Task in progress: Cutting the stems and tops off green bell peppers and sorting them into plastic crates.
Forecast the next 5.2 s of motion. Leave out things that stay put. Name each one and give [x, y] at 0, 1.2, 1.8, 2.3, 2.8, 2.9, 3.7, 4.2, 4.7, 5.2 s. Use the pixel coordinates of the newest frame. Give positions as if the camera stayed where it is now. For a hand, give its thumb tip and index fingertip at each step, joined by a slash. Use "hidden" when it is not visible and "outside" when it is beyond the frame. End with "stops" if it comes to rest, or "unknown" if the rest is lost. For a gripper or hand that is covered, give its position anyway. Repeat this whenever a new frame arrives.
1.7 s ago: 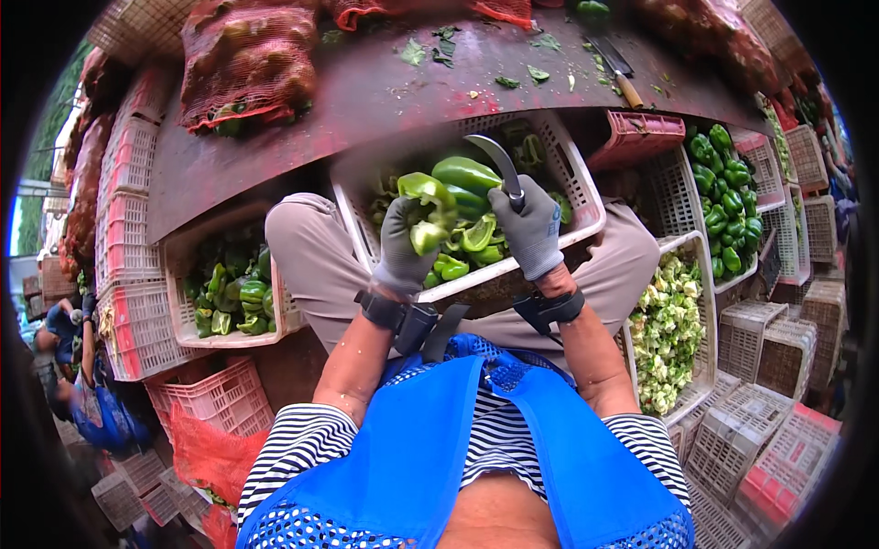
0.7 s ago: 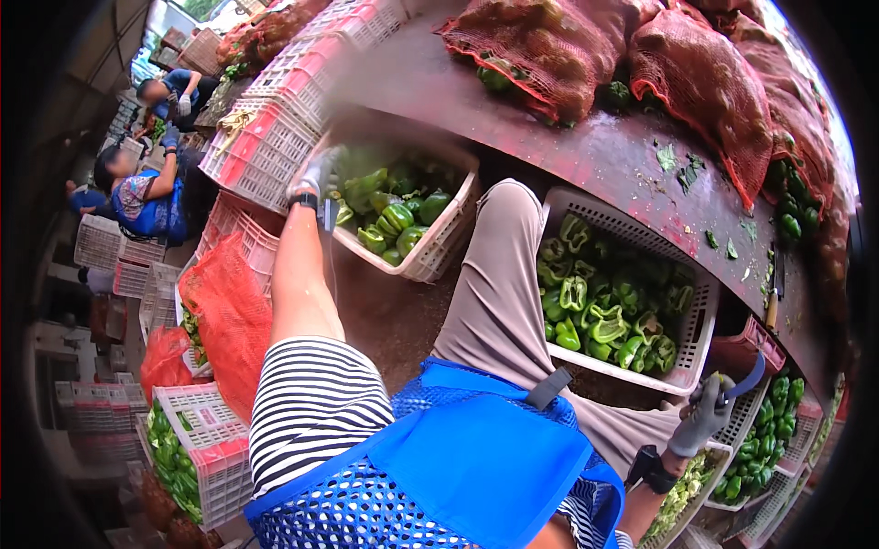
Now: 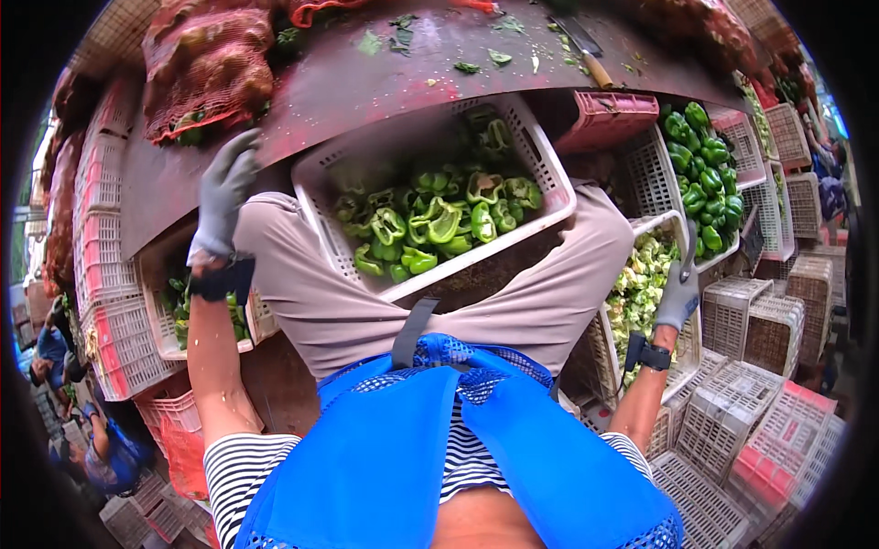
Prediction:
curved knife: [689, 250] [600, 129] [577, 127] [582, 120] [550, 112] [541, 110] [560, 133] [590, 153] [595, 160] [513, 115]
green bell pepper: hidden hidden hidden hidden hidden hidden outside outside outside [513, 78]
left hand: [249, 153]/[255, 134] [457, 167]/[457, 174] [482, 152]/[485, 147] [474, 146]/[485, 144] [470, 162]/[471, 152] [466, 160]/[467, 152] [583, 106]/[595, 85] [579, 7]/outside outside [461, 70]/[487, 74]
right hand: [675, 260]/[678, 267] [575, 137]/[571, 141] [562, 140]/[559, 145] [563, 131]/[561, 139] [544, 135]/[544, 134] [541, 133]/[540, 133] [542, 132]/[538, 139] [567, 159]/[568, 158] [574, 167]/[573, 163] [532, 138]/[546, 108]

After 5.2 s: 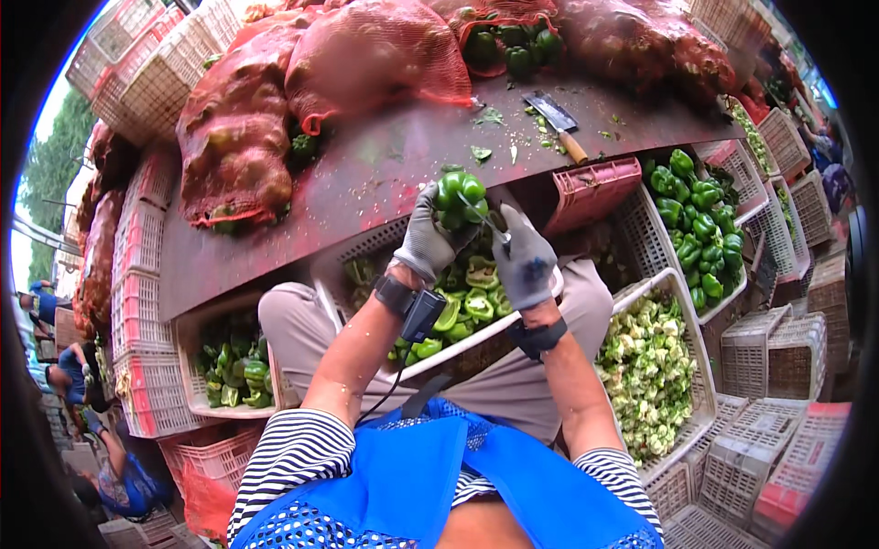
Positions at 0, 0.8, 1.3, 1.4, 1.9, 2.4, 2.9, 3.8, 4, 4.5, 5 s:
curved knife: [483, 220] [450, 292] [441, 272] [439, 268] [369, 297] [495, 255] [657, 321] [557, 91] [567, 85] hidden hidden
green bell pepper: [460, 199] [429, 283] [395, 314] [394, 311] [376, 323] [368, 295] hidden hidden hidden hidden hidden
pale pepper core: hidden hidden [459, 266] [464, 265] [492, 260] [533, 252] hidden hidden hidden hidden hidden
left hand: [434, 185]/[460, 183] [410, 257]/[436, 254] [404, 279]/[423, 271] [410, 277]/[431, 274] [421, 298]/[421, 277] [407, 286]/[414, 258] [476, 298]/[480, 267] [262, 115]/[250, 99] [245, 108]/[232, 96] [246, 106]/[235, 92] [273, 75]/[265, 71]
right hand: [504, 238]/[510, 209] [453, 282]/[453, 245] [462, 285]/[474, 277] [457, 282]/[475, 252] [431, 291]/[428, 277] [521, 261]/[531, 244] [649, 333]/[659, 331] [584, 115]/[589, 108] [591, 104]/[594, 96] [549, 100]/[560, 90] [397, 8]/outside

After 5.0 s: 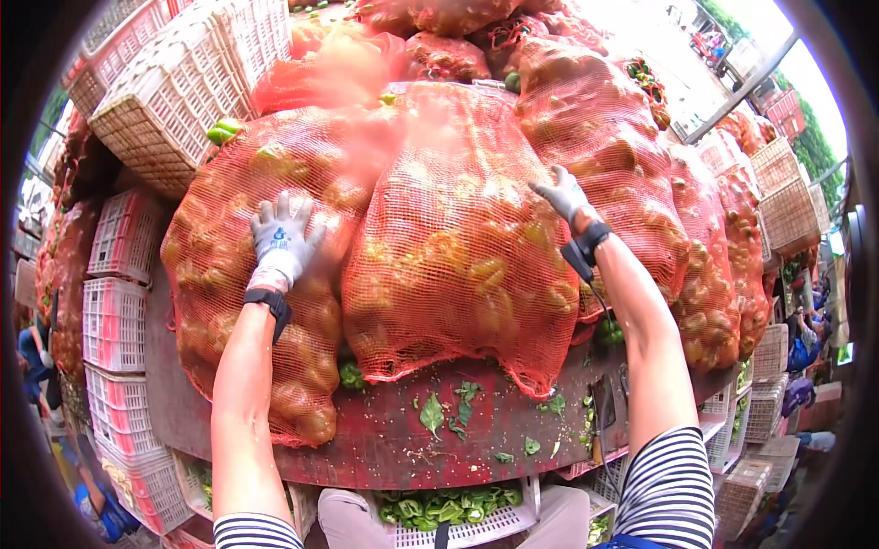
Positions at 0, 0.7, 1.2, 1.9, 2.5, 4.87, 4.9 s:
red mesh sack: [460, 240] [504, 234] [447, 250] [461, 330] [453, 329] [648, 426] [653, 434]
left hand: [322, 229]/[309, 203] [370, 209]/[357, 181] [323, 226]/[306, 200] [471, 361]/[474, 322] [463, 363]/[478, 325] [660, 232]/[642, 191] [655, 223]/[633, 179]
right hand: [530, 184]/[558, 166] [573, 143]/[567, 155] [509, 192]/[503, 202] [523, 440]/[527, 434] [514, 203]/[534, 200] [845, 253]/[839, 228] unknown

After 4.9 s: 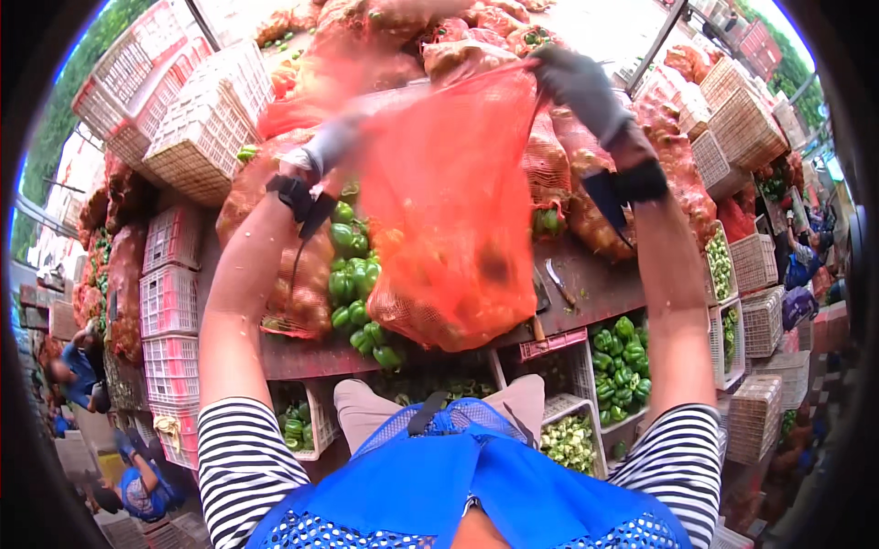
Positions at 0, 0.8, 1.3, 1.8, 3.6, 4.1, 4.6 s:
red mesh sack: [450, 220] [467, 176] [445, 217] [414, 235] [421, 245] [370, 251] [245, 547]
left hand: [376, 129]/[382, 119] [365, 11]/outside [440, 116]/[446, 129] [399, 208]/[409, 197] [407, 290]/[402, 289] [379, 287]/[382, 269] outside
right hand: [535, 76]/[522, 68] [548, 28]/[541, 22] [491, 77]/[508, 8] [463, 191]/[448, 187] [425, 255]/[437, 239] [394, 294]/[382, 282] [379, 347]/[371, 345]

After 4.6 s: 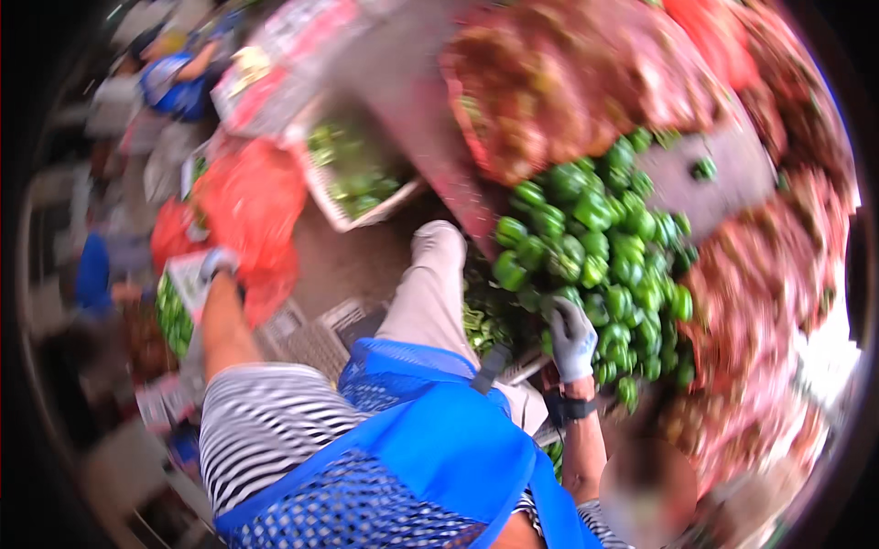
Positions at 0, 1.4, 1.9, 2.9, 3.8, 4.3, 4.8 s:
curved knife: hidden hidden hidden [669, 422] [513, 372] [498, 367] [492, 361]
red mesh sack: [254, 220] hidden hidden [355, 222] stops
green bell pepper: hidden [652, 424] [608, 412] hidden hidden hidden hidden
green bell pepper: hidden hidden hidden [537, 358] [523, 344] [513, 350] [506, 361]
left hand: [230, 258]/[226, 264] [539, 344]/[548, 349] [540, 349]/[555, 341] [533, 346]/[547, 352] [517, 327]/[529, 339] [508, 332]/[517, 343] [503, 346]/[515, 356]
right hand: [559, 313]/[558, 302] [651, 427]/[658, 440] [594, 411]/[629, 414] [656, 429]/[669, 434] [514, 379]/[521, 379] [500, 377]/[505, 376] [499, 375]/[502, 376]

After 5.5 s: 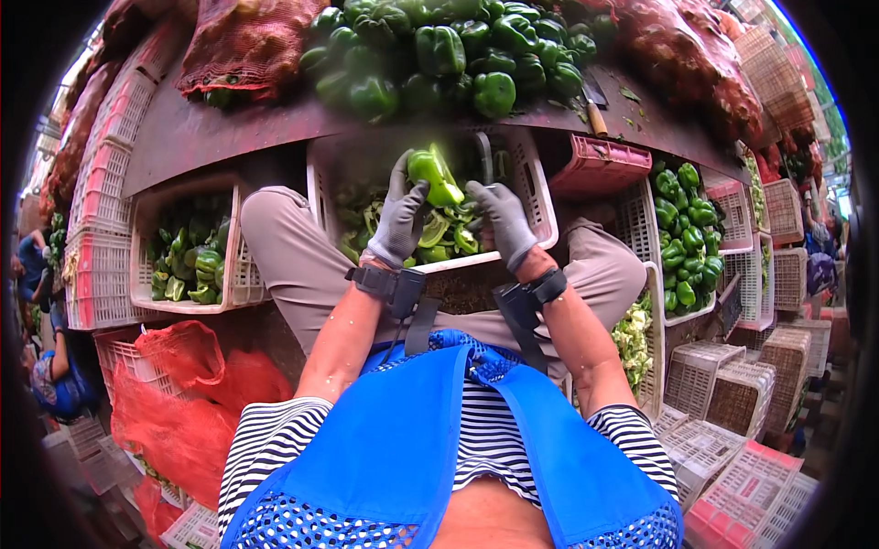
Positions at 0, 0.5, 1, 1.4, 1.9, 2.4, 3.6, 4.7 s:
curved knife: [485, 162] [474, 156] [494, 170] [658, 301] [660, 293] [520, 179] hidden [479, 164]
green bell pepper: [493, 93] [493, 93] [493, 93] [493, 93] [494, 97] [506, 149] [451, 206] [468, 195]
left hand: [425, 181]/[419, 153] [471, 201]/[439, 153] [444, 173]/[438, 158] [494, 138]/[477, 95] [500, 96]/[482, 73] [476, 136]/[501, 131] [434, 206]/[454, 203] [478, 214]/[478, 175]
right hand: [471, 184]/[475, 199] [451, 188]/[474, 158] [479, 219]/[477, 166] [646, 325]/[659, 321] [654, 312]/[662, 310] [534, 196]/[556, 153] [478, 208]/[476, 198] [463, 198]/[487, 160]

